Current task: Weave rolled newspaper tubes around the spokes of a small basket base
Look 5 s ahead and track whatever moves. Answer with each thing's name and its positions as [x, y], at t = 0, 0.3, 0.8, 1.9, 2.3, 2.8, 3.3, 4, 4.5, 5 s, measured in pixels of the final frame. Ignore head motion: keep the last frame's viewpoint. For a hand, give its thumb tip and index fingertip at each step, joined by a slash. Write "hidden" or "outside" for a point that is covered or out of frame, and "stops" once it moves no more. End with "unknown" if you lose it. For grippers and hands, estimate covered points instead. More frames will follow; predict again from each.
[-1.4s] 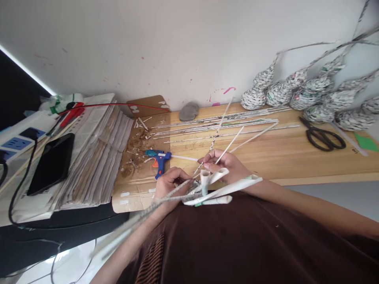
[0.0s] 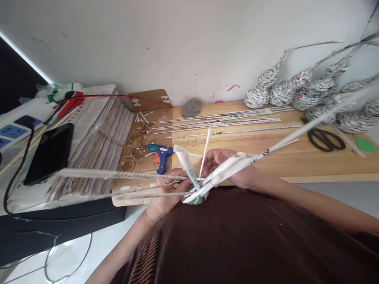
small woven newspaper basket with long spokes: [195, 193] [193, 190] [197, 188] [196, 195] [199, 197] [201, 206] [191, 217] [190, 210] [197, 181] [192, 172]
left hand: [192, 179]/[194, 180] [189, 177]/[190, 178] [190, 173]/[193, 174] [193, 180]/[193, 179] [194, 183]/[194, 182] [196, 189]/[194, 190] [189, 202]/[185, 202] [190, 193]/[191, 194] [193, 167]/[196, 168] [185, 163]/[186, 163]
right hand: [210, 158]/[203, 169] [203, 180]/[197, 179] [202, 174]/[198, 177] [204, 179]/[199, 184] [206, 179]/[200, 179] [210, 188]/[204, 183] [200, 202]/[196, 198] [199, 201]/[194, 202] [208, 168]/[204, 171] [208, 160]/[203, 163]

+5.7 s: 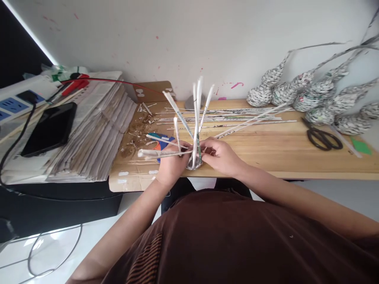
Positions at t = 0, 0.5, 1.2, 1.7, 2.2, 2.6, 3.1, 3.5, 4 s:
small woven newspaper basket with long spokes: [195, 159] [195, 155] [198, 156] [199, 157] [200, 158] [201, 153] [201, 154] [201, 155] [201, 159]
left hand: [190, 149]/[192, 149] [191, 143]/[191, 147] [193, 147]/[193, 149] [193, 147]/[194, 148] [195, 147]/[196, 149] [193, 146]/[195, 147] [195, 157]/[194, 146] [194, 154]/[195, 148] [194, 151]/[196, 151]
right hand: [199, 155]/[194, 151] [199, 160]/[190, 163] [201, 154]/[199, 146] [201, 151]/[200, 149] [202, 150]/[198, 150] [208, 139]/[203, 141] [204, 139]/[201, 145] [203, 141]/[202, 146] [202, 144]/[201, 147]

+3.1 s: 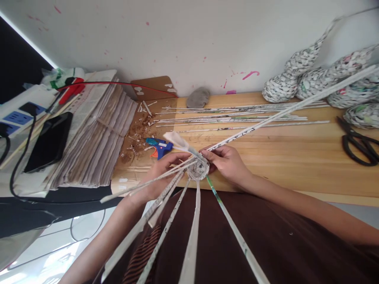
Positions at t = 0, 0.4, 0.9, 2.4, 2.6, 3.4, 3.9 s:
small woven newspaper basket with long spokes: [198, 167] [198, 168] [198, 171] [199, 177] stops
left hand: [190, 171]/[191, 156] [190, 166]/[192, 158] [192, 160]/[194, 159] [196, 162]/[195, 163] unknown
right hand: [201, 152]/[199, 155] [199, 154]/[200, 156] [199, 156]/[199, 157] [202, 159]/[198, 160] [202, 164]/[202, 166] [209, 153]/[213, 151] [213, 143]/[214, 145]

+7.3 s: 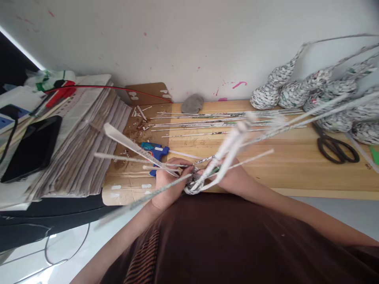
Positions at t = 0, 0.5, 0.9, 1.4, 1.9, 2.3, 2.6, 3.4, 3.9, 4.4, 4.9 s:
right hand: [199, 173]/[202, 176] [197, 171]/[195, 170] [214, 155]/[216, 154] [208, 155]/[206, 149] [207, 184]/[203, 170] [204, 180]/[208, 184] [200, 176]/[201, 174] [203, 173]/[208, 174] [204, 174]/[202, 169] [202, 171]/[201, 170] [202, 170]/[196, 169]

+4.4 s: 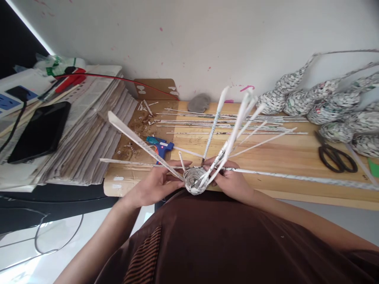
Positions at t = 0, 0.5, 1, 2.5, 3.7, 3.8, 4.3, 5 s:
left hand: [187, 182]/[193, 164] [191, 169]/[191, 166] [188, 173]/[188, 166] [188, 165]/[189, 165] [189, 172]/[193, 163] [190, 172]/[195, 164] [198, 172]/[192, 171] [193, 169]/[201, 163]

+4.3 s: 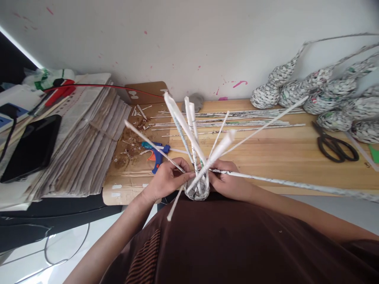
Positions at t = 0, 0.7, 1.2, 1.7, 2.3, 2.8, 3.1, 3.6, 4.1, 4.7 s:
left hand: [195, 175]/[189, 174] [190, 172]/[198, 165] [192, 170]/[199, 161] [191, 170]/[196, 167] [195, 171]/[198, 167] [196, 171]/[197, 169] [194, 171]/[197, 169] [191, 169]/[194, 170] stops
right hand: [206, 171]/[200, 171] [207, 173]/[195, 172] [209, 175]/[206, 183] [208, 172]/[198, 173] [205, 164]/[201, 166] [207, 168]/[203, 168] [210, 170]/[204, 169] [205, 172]/[203, 172] [201, 172]/[202, 172] [198, 173]/[197, 166]

